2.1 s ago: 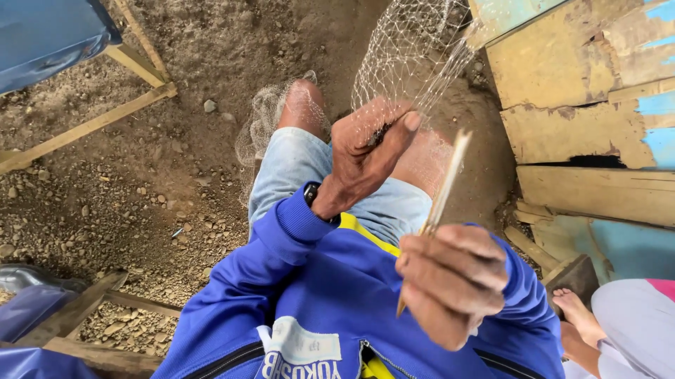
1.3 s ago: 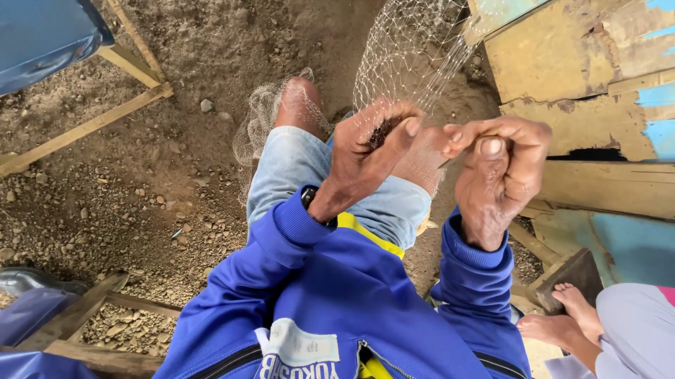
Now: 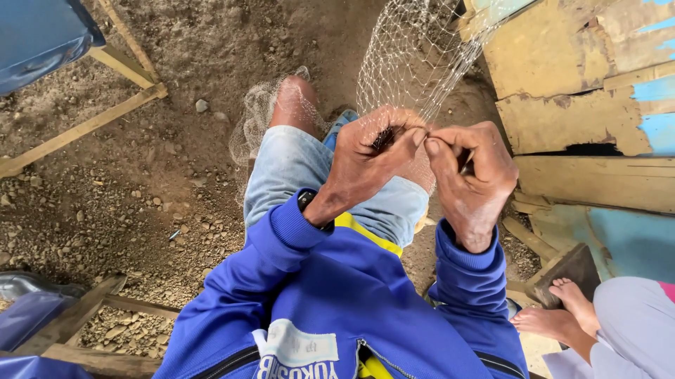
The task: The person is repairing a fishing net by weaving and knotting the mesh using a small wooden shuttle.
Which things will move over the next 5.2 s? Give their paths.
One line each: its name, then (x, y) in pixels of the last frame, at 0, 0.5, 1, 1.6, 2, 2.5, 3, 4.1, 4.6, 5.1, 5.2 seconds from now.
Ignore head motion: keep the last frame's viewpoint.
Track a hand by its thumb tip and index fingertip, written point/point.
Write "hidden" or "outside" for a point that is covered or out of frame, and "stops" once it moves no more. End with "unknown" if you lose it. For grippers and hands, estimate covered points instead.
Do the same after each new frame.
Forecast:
small wooden netting shuttle: hidden (451, 147) (443, 150) (448, 147) (448, 148) (445, 149) (444, 149) (479, 154) (517, 180) (542, 197) (551, 183)
left hand: (420, 130)/(426, 132) (423, 130)/(429, 123) (416, 124)/(417, 122) (419, 123)/(423, 123) (435, 120)/(436, 116) (408, 117)/(421, 113) (437, 126)/(438, 119) (411, 117)/(421, 109) (417, 120)/(428, 113) (423, 125)/(427, 120) (421, 126)/(427, 121)
right hand: (434, 135)/(434, 132) (451, 117)/(445, 116) (443, 119)/(438, 123) (440, 119)/(431, 125) (452, 120)/(443, 124) (450, 117)/(444, 124) (445, 118)/(439, 125) (524, 123)/(496, 111) (569, 175)/(543, 141) (571, 182)/(553, 197) (652, 165)/(585, 141)

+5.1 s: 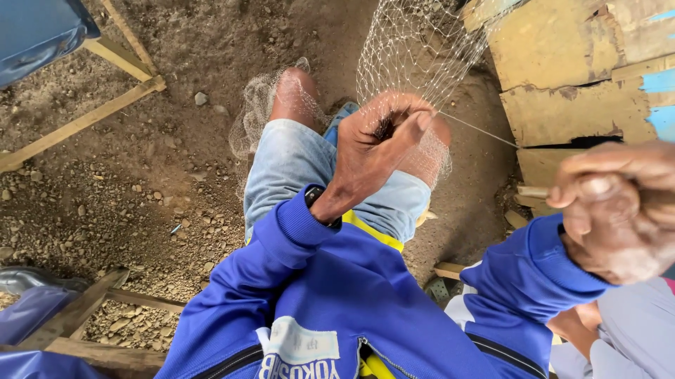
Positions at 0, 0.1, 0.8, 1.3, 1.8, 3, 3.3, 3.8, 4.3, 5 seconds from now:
white mesh fishing net: (411, 58) (412, 57) (407, 34) (405, 28) (378, 52) (456, 39) (457, 28) (453, 35) (447, 38) outside
small wooden netting shuttle: (548, 193) (558, 179) hidden hidden hidden hidden outside stops
left hand: (427, 120)/(432, 114) (425, 120)/(431, 115) (420, 90)/(437, 81) (400, 49)/(413, 33) (318, 139)/(320, 144) (465, 68)/(457, 83) (481, 70)/(468, 89) (496, 79)/(479, 89) (484, 79)/(473, 87) (464, 61)/(463, 59)
right hand: (578, 177)/(559, 192) (665, 161)/(594, 135) (436, 86)/(433, 54) (444, 93)/(441, 89) (376, 106)/(383, 115) (497, 53)/(506, 45) (511, 108)/(529, 74) (297, 208)/(311, 166) (296, 214)/(307, 172) (498, 138)/(486, 118)

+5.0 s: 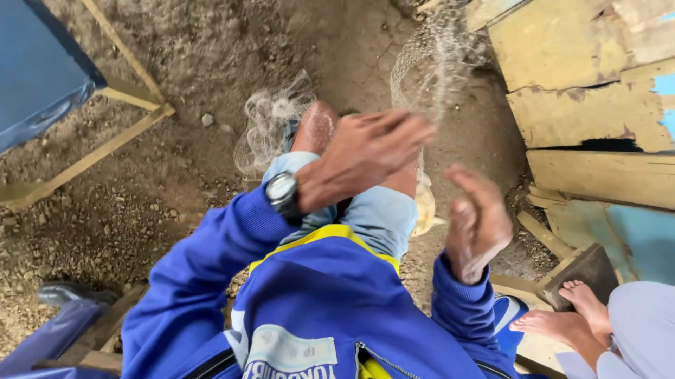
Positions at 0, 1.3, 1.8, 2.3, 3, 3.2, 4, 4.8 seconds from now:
white mesh fishing net: (432, 68) (422, 40) (431, 22) (387, 13) (383, 25) (374, 32) (372, 36) (363, 44)
small wooden netting shuttle: (393, 71) (393, 71) hidden hidden hidden hidden (529, 174) (540, 193)
left hand: (425, 135)/(426, 131) (348, 104)/(375, 99) (441, 62)/(462, 54) (386, 41)/(397, 50) (369, 60)/(377, 79) (372, 85)/(388, 77) (362, 104)/(377, 100) (361, 97)/(373, 102)
right hand: (460, 203)/(455, 175) (391, 128)/(404, 132) (396, 151)/(412, 156) (380, 165)/(386, 171) (384, 185)/(379, 184) (367, 151)/(373, 123) (525, 186)/(512, 166) (539, 201)/(536, 188)

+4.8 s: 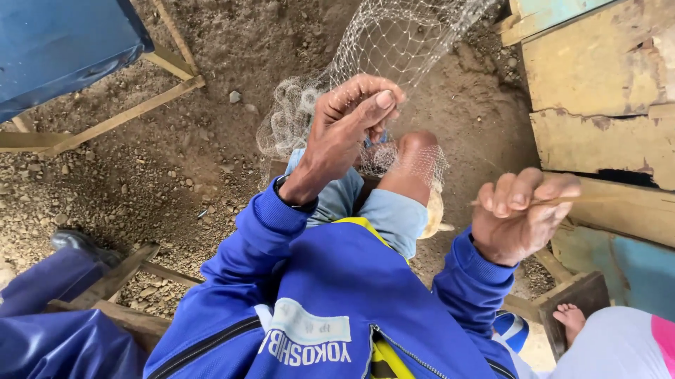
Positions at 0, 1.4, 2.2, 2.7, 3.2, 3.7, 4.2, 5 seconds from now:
white mesh fishing net: (395, 51) (372, 63) (373, 84) (366, 82) (326, 23) (344, 9) (353, 5) (353, 14)
small wooden netting shuttle: (543, 201) (451, 182) (422, 173) (432, 160) (552, 156) (529, 110) (488, 27) (483, 22)
left hand: (388, 97)/(399, 103) (376, 38)/(381, 48) (379, 35)/(365, 74) (364, 40)/(367, 56) (328, 50)/(335, 53) (340, 70)/(351, 81) (342, 72)/(350, 83) (336, 79)/(346, 88)
right hand: (543, 210)/(541, 197) (459, 185)/(455, 173) (426, 182)/(422, 159) (435, 174)/(432, 147) (578, 169)/(577, 161) (498, 103)/(496, 98) (484, 16)/(475, 8) (456, 31)/(435, 33)

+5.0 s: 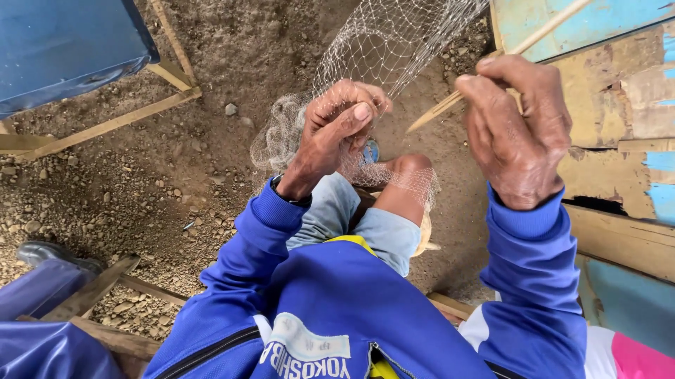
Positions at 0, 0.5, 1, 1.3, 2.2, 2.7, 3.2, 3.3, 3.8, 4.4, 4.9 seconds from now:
white mesh fishing net: (385, 51) (375, 50) (379, 62) (377, 62) (408, 121) (400, 124) (390, 120) (389, 118) (389, 117) (375, 98) (382, 96)
small wooden netting shuttle: (498, 65) (507, 61) (472, 77) (389, 183) (398, 270) (383, 273) (348, 279) (334, 285) (265, 294) (368, 228) (440, 182)
left hand: (365, 107)/(372, 116) (359, 112)/(360, 123) (365, 108)/(372, 117) (354, 109)/(359, 119) (383, 160)/(386, 165) (398, 178)/(398, 170) (390, 179)/(389, 168) (387, 178)/(387, 166) (383, 179)/(385, 176) (381, 153)/(377, 157) (387, 152)/(386, 149)
right hand: (479, 73)/(463, 74) (481, 60)/(482, 56) (435, 91)/(437, 97) (384, 186)/(370, 204) (396, 274)/(389, 255) (383, 278)/(373, 259) (350, 284)/(338, 270) (339, 292)/(324, 279) (271, 296)/(251, 284) (485, 129)/(489, 125) (424, 155)/(420, 149)

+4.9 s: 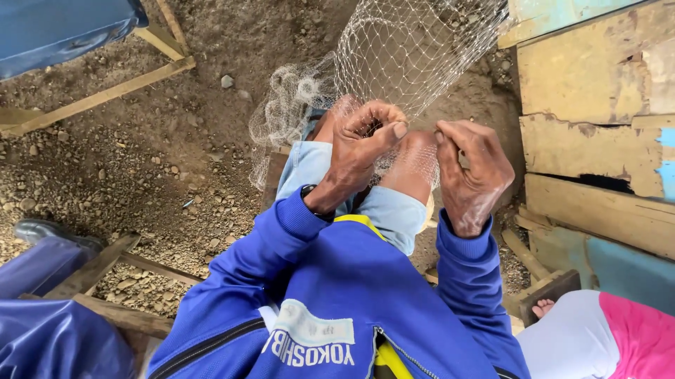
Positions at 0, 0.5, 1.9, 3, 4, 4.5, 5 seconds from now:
white mesh fishing net: (403, 61) (399, 61) (400, 64) (396, 62) (402, 65) (422, 74) (408, 81)
small wooden netting shuttle: (462, 158) (460, 157) (450, 158) (553, 232) (452, 189) (390, 231) (357, 253)
left hand: (406, 125)/(405, 121) (404, 122)/(402, 120) (398, 124)/(399, 122) (404, 119)/(402, 121) (409, 120)/(411, 115) (415, 127)/(423, 116) (403, 137)/(406, 130)
right hand: (445, 129)/(441, 121) (447, 127)/(445, 119) (432, 128)/(429, 120) (610, 279)/(617, 248) (425, 220)/(416, 216) (344, 259)/(339, 257) (345, 237)/(337, 240)

